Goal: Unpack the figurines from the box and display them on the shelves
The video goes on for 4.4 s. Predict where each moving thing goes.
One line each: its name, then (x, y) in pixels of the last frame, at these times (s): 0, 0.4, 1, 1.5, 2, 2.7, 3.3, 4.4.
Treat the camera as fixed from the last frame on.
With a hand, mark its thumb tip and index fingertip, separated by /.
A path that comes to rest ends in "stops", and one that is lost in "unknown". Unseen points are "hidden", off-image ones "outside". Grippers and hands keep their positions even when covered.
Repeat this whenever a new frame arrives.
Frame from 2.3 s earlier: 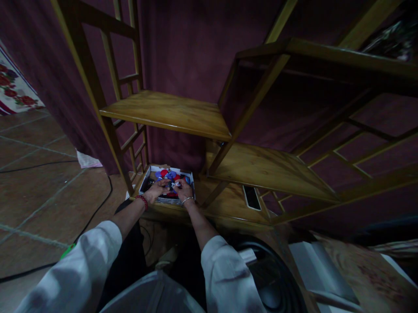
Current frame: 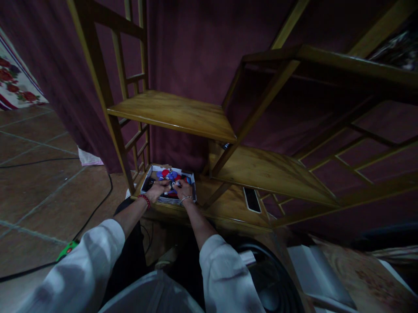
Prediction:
left hand: (174, 188)/(175, 183) (173, 187)/(173, 184) (171, 188)/(173, 182) (169, 188)/(170, 181) (169, 188)/(171, 181) (171, 187)/(171, 178) stops

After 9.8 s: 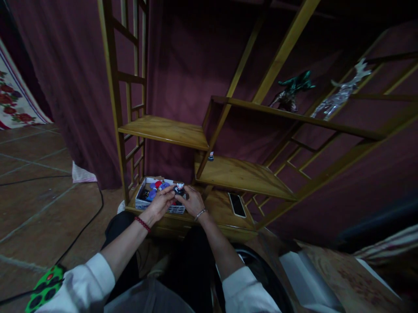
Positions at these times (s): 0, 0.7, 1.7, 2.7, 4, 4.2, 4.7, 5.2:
small white figurine on a dark round base: (179, 190) (194, 193) (227, 183) (231, 169) (227, 159) stops
left hand: (176, 193)/(177, 185) (192, 197)/(190, 191) (222, 187)/(224, 180) (224, 175)/(228, 169) (227, 169)/(227, 162) stops
right hand: (176, 195)/(178, 191) (191, 200)/(192, 193) (223, 189)/(224, 182) (228, 173)/(228, 168) (224, 163)/(223, 161) stops

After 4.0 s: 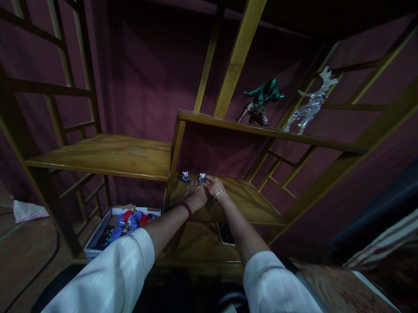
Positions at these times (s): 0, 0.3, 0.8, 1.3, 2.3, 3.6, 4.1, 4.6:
left hand: (202, 193)/(203, 183) (202, 192)/(201, 182) (201, 192)/(201, 182) (200, 192)/(200, 183) (202, 198)/(204, 197) (164, 240)/(168, 238) (137, 240)/(143, 236) (127, 240)/(132, 235)
right hand: (200, 183)/(199, 180) (200, 182)/(199, 180) (200, 183)/(198, 179) (200, 183)/(199, 177) (204, 192)/(199, 187) (166, 240)/(161, 230) (142, 239)/(137, 231) (132, 236)/(127, 233)

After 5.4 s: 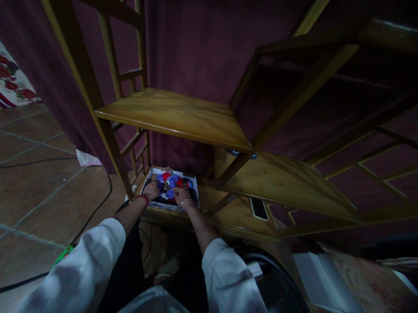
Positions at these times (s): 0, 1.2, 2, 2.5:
right hand: (175, 195)/(171, 190) (176, 194)/(172, 191) (181, 197)/(180, 192) (184, 192)/(183, 187)

